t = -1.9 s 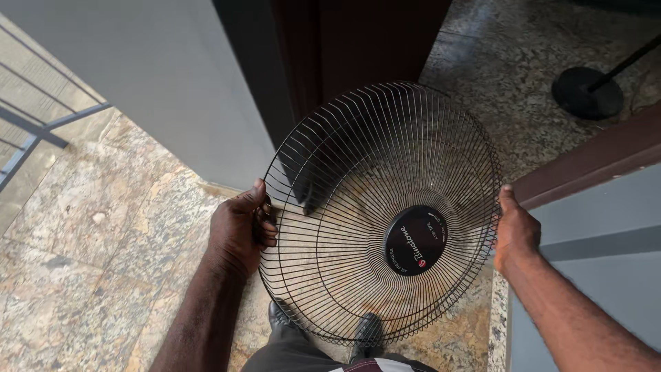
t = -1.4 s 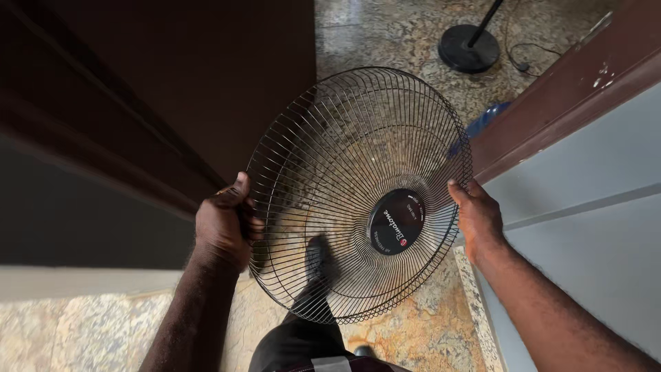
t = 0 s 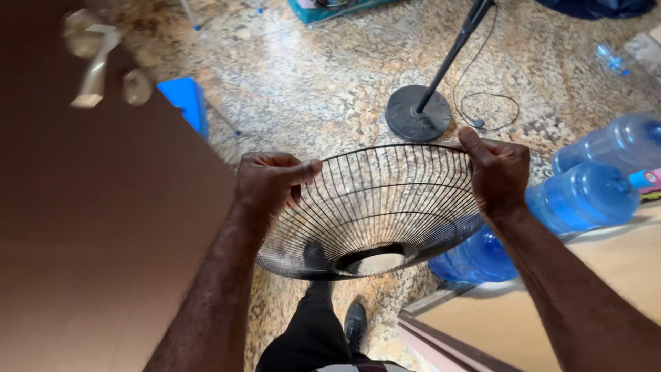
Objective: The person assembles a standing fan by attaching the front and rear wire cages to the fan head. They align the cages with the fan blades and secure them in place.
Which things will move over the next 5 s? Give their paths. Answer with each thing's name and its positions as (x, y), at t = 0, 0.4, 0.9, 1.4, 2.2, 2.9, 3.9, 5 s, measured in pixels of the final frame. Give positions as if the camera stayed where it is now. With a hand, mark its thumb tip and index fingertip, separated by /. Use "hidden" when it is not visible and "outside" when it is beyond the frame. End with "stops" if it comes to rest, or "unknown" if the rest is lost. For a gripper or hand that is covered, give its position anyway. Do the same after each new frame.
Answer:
black wire front fan cage with Binatone badge: (372, 215) (389, 92) outside outside outside outside outside outside
left hand: (318, 163)/(302, 182) (306, 37)/(305, 47) outside outside outside outside outside outside
right hand: (464, 130)/(478, 172) (473, 50)/(471, 61) outside outside outside outside outside outside

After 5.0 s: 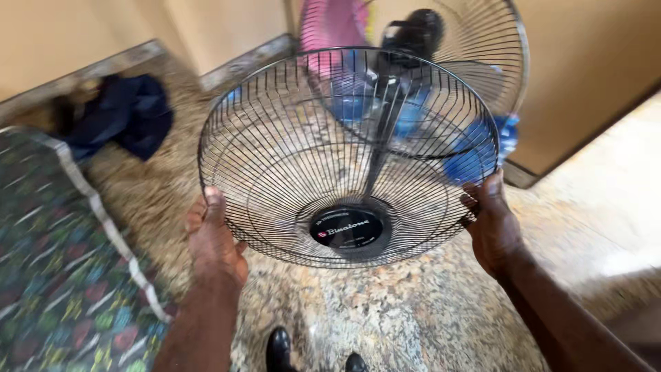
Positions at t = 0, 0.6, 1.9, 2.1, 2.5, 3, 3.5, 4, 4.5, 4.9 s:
black wire front fan cage with Binatone badge: (348, 163) (380, 121) (410, 113) (406, 113) (407, 106) (411, 105) (413, 102) (415, 92) (420, 89) (422, 89)
left hand: (213, 193)/(213, 197) (278, 98)/(268, 102) (318, 89)/(306, 86) (320, 86)/(315, 82) (325, 77)/(317, 74) (332, 79)/(322, 75) stops
right hand: (496, 179)/(478, 165) (452, 192)/(503, 186) (472, 184)/(506, 182) (462, 183)/(503, 180) (452, 182)/(495, 195) (462, 174)/(502, 178) (469, 167)/(506, 169) (470, 156)/(509, 158) (480, 164)/(509, 155) (482, 168)/(511, 158)

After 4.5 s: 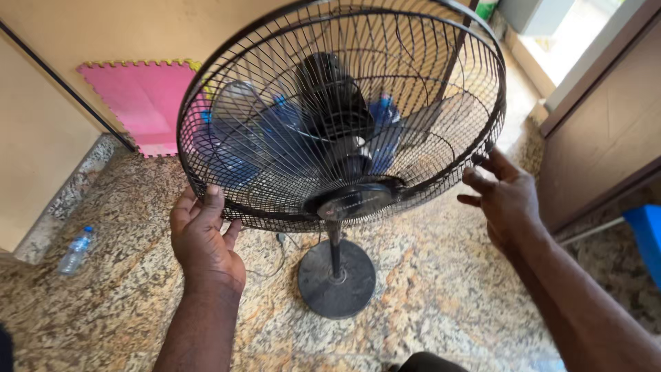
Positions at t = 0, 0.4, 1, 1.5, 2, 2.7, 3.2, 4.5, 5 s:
left hand: (214, 187)/(196, 186) (217, 190)/(199, 187) (215, 197)/(199, 196) (215, 193)/(202, 189) (213, 184)/(194, 191) (189, 186)/(180, 160) (179, 173)/(170, 129) (179, 143)/(167, 114) (178, 141)/(178, 149)
right hand: (468, 169)/(482, 140) (470, 171)/(485, 141) (470, 169)/(478, 140) (471, 165)/(471, 143) (470, 156)/(477, 132) (475, 151)/(478, 99) (475, 149)/(477, 94) (469, 143)/(470, 122) (472, 147)/(463, 138)

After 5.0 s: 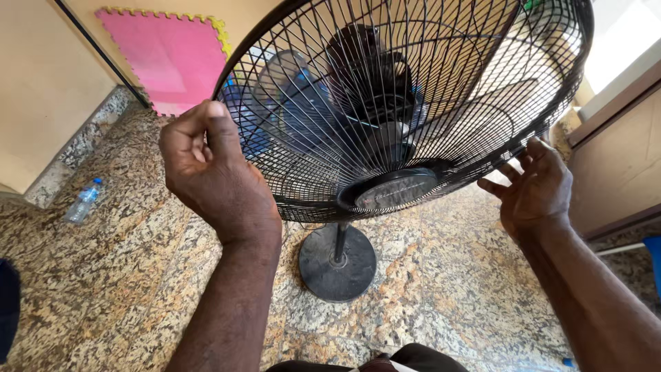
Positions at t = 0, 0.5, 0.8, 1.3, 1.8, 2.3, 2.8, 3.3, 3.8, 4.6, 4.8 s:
black wire front fan cage with Binatone badge: (398, 114) (395, 114) (395, 112) (397, 115) (401, 117) (416, 123) (399, 128) stops
left hand: (218, 104)/(217, 113) (214, 104)/(212, 117) (217, 97)/(189, 85) (213, 54)/(223, 23) (272, 23)/(271, 32) (272, 34)/(265, 44) (271, 15)/(266, 45) (275, 22)/(271, 47) (295, 67)/(277, 51) (271, 71)/(272, 55) (272, 64)/(271, 46)
right hand: (533, 148)/(522, 136) (535, 142)/(549, 124) (532, 133)/(548, 124) (532, 133)/(541, 115) (524, 139)/(541, 122) (494, 171)/(493, 170) (445, 186)/(430, 173) (441, 180)/(430, 170) (450, 173)/(436, 156) (464, 175)/(436, 142) (452, 168)/(434, 139)

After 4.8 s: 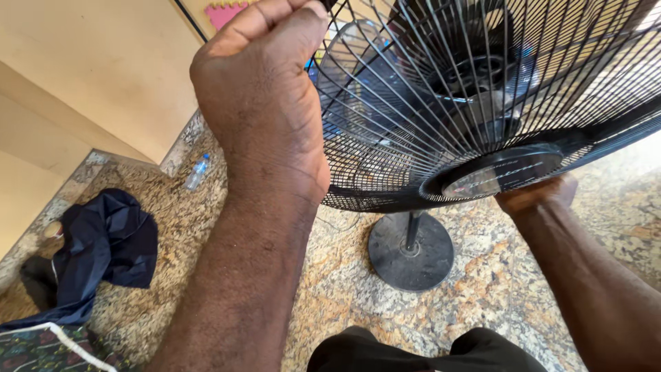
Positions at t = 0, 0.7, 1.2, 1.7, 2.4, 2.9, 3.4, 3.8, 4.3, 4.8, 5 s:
black wire front fan cage with Binatone badge: (480, 103) (487, 93) (487, 95) (496, 95) (487, 98) (497, 101) (495, 101) (496, 102) (501, 86) (512, 46) (506, 47)
left hand: (316, 16)/outside (301, 36)/(311, 19) (296, 2)/(305, 7) (304, 8)/outside (320, 16)/outside (340, 43)/outside (322, 41)/outside (337, 48)/outside (368, 30)/outside outside outside
right hand: (552, 155)/(528, 118) (565, 155)/(541, 129) (576, 153)/(553, 124) (578, 161)/(544, 114) (574, 167)/(542, 128) (585, 158)/(549, 114) (584, 161)/(547, 120) (574, 156)/(551, 118) (572, 147)/(548, 127) (596, 154)/(557, 137) (568, 166)/(558, 151)

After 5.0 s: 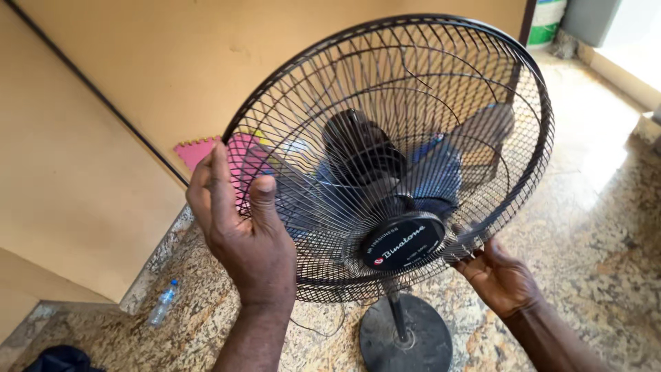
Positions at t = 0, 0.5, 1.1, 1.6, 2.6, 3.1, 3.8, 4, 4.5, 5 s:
black wire front fan cage with Binatone badge: (396, 170) (397, 170) (398, 172) (399, 172) (394, 177) (389, 178) (387, 177) (389, 176) (380, 178) (379, 183)
left hand: (268, 179)/(218, 145) (273, 178)/(217, 144) (298, 194)/(217, 154) (295, 189)/(212, 158) (290, 197)/(210, 158) (275, 200)/(198, 167) (259, 182)/(207, 170) (256, 182)/(203, 167) (251, 184)/(202, 167) (238, 185)/(212, 175)
right hand: (487, 238)/(477, 226) (490, 241)/(477, 234) (480, 250)/(475, 234) (487, 243)/(477, 226) (545, 195)/(516, 190) (539, 184)/(530, 178) (548, 170)/(528, 159) (565, 144)/(535, 149) (556, 122)/(531, 130) (554, 109)/(536, 117)

